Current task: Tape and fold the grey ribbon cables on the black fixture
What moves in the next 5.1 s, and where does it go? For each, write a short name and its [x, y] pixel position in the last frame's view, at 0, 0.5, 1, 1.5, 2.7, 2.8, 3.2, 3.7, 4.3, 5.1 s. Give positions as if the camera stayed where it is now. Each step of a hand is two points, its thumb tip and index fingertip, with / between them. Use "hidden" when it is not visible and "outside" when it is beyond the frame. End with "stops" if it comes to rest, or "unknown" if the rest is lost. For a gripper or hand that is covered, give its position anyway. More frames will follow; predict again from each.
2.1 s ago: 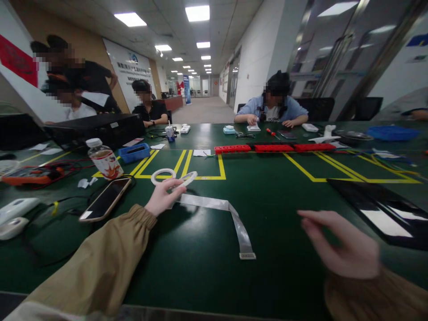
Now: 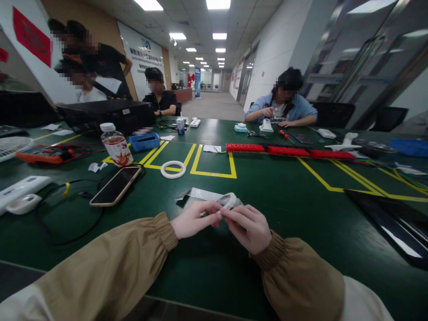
white tape roll: [221, 204] [220, 208] [215, 211] [214, 213] [176, 159] [158, 142] [174, 167] stops
grey ribbon cable: [215, 196] [215, 196] [215, 196] [215, 196] [215, 196] [215, 196] [215, 196] [215, 196] [207, 197] [203, 198]
short white tape strip: hidden hidden hidden [224, 217] [231, 227] [231, 220] [236, 188] [239, 184] [218, 202] [218, 199]
left hand: [223, 215]/[225, 216] [222, 215]/[222, 220] [222, 217]/[220, 222] [219, 213]/[218, 222] [168, 146]/[178, 162] [155, 140]/[163, 148] [180, 174]/[179, 176] [192, 178]/[195, 176] [208, 203]/[209, 204] [209, 202]/[211, 204]
right hand: [229, 218]/[221, 211] [246, 207]/[249, 187] [229, 215]/[227, 213] [234, 220]/[225, 222] [244, 221]/[236, 226] [245, 219]/[238, 222] [246, 197]/[240, 189] [239, 195]/[240, 184] [220, 200]/[223, 199] [220, 205]/[216, 204]

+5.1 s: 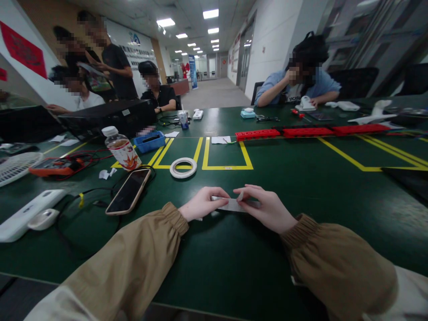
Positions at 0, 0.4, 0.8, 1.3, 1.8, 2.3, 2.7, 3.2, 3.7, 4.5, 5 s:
grey ribbon cable: [234, 205] [234, 205] [234, 206] [231, 206] [231, 204] [231, 206] [236, 205] [232, 206] [232, 208] [232, 210] [240, 213]
left hand: [229, 201]/[231, 201] [228, 200]/[230, 201] [228, 201]/[231, 201] [229, 201]/[232, 201] [229, 199]/[230, 200] [230, 203]/[232, 203] [229, 201]/[229, 202] [230, 202]/[230, 202] [230, 203]/[229, 203] [231, 206]/[231, 206] [234, 209]/[231, 209]
right hand: [243, 203]/[238, 203] [242, 203]/[240, 202] [240, 204]/[239, 203] [239, 207]/[237, 208] [240, 208]/[228, 199] [239, 208]/[228, 195] [239, 210]/[236, 200] [241, 206]/[235, 202] [239, 208]/[233, 194] [234, 208]/[239, 210] [238, 200]/[243, 211]

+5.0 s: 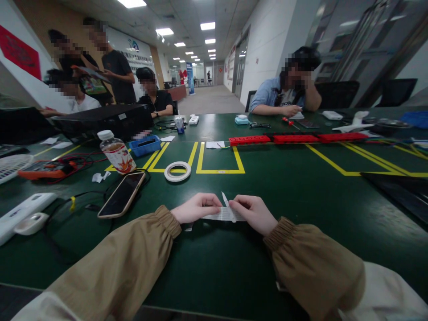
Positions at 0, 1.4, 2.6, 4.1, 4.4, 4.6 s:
grey ribbon cable: [231, 215] [236, 197] [236, 190] [244, 198] stops
black fixture plate: [403, 196] [403, 196] [403, 196] hidden [381, 183] [347, 184]
short white tape strip: [226, 202] [222, 189] [219, 182] [224, 188] stops
left hand: [224, 211]/[222, 211] [215, 193]/[214, 192] [202, 185]/[203, 183] [213, 203]/[228, 194] [215, 203]/[229, 193] [215, 202]/[229, 191]
right hand: [228, 202]/[233, 213] [253, 196]/[248, 196] [253, 191]/[253, 197] unknown

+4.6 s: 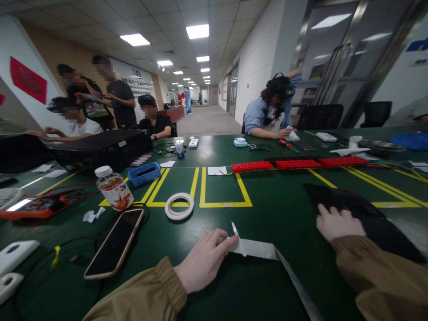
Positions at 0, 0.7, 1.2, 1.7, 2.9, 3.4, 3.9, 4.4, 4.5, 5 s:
grey ribbon cable: [260, 250] [267, 245] [253, 241] [254, 246] [253, 251] [253, 248] [254, 245] stops
black fixture plate: [364, 223] [243, 232] [239, 237] [240, 235] [238, 236] [242, 232] stops
short white tape strip: [237, 234] [237, 232] [228, 235] [226, 236] [226, 240] [225, 228] [224, 226] stops
left hand: [224, 252]/[239, 237] [221, 247]/[234, 231] [217, 249]/[225, 228] [223, 250]/[223, 229] [239, 280]/[221, 228] [230, 262]/[228, 230] [228, 258]/[234, 237] [224, 255]/[239, 243] [222, 256]/[242, 249] [229, 257]/[232, 228]
right hand: [319, 212]/[319, 208] [270, 245]/[258, 244] [264, 237]/[253, 225] [262, 237]/[250, 228] [262, 239]/[251, 228] [262, 241]/[252, 226] [264, 238]/[255, 232] [257, 255]/[249, 231] [257, 258]/[248, 229] [256, 258]/[247, 227]

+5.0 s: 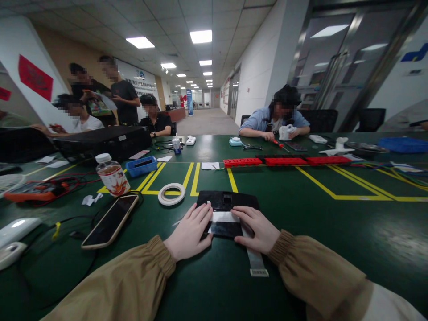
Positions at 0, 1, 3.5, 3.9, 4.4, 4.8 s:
grey ribbon cable: [227, 217] [230, 216] [349, 190] [324, 187] stops
black fixture plate: [227, 213] [229, 212] [357, 187] [322, 198] stops
left hand: [212, 235]/[216, 211] [216, 234]/[221, 221] [210, 247]/[230, 239] [216, 246]/[230, 232] stops
right hand: [236, 237]/[231, 211] [229, 242]/[226, 209] [339, 188]/[355, 183] [237, 236]/[224, 225] [230, 262]/[220, 260] [229, 254]/[228, 261]

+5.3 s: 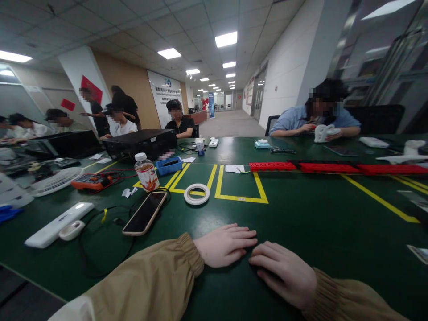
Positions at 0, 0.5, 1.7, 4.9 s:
right hand: [260, 268]/[248, 264] [260, 266]/[247, 260] [349, 213]/[358, 213] unknown

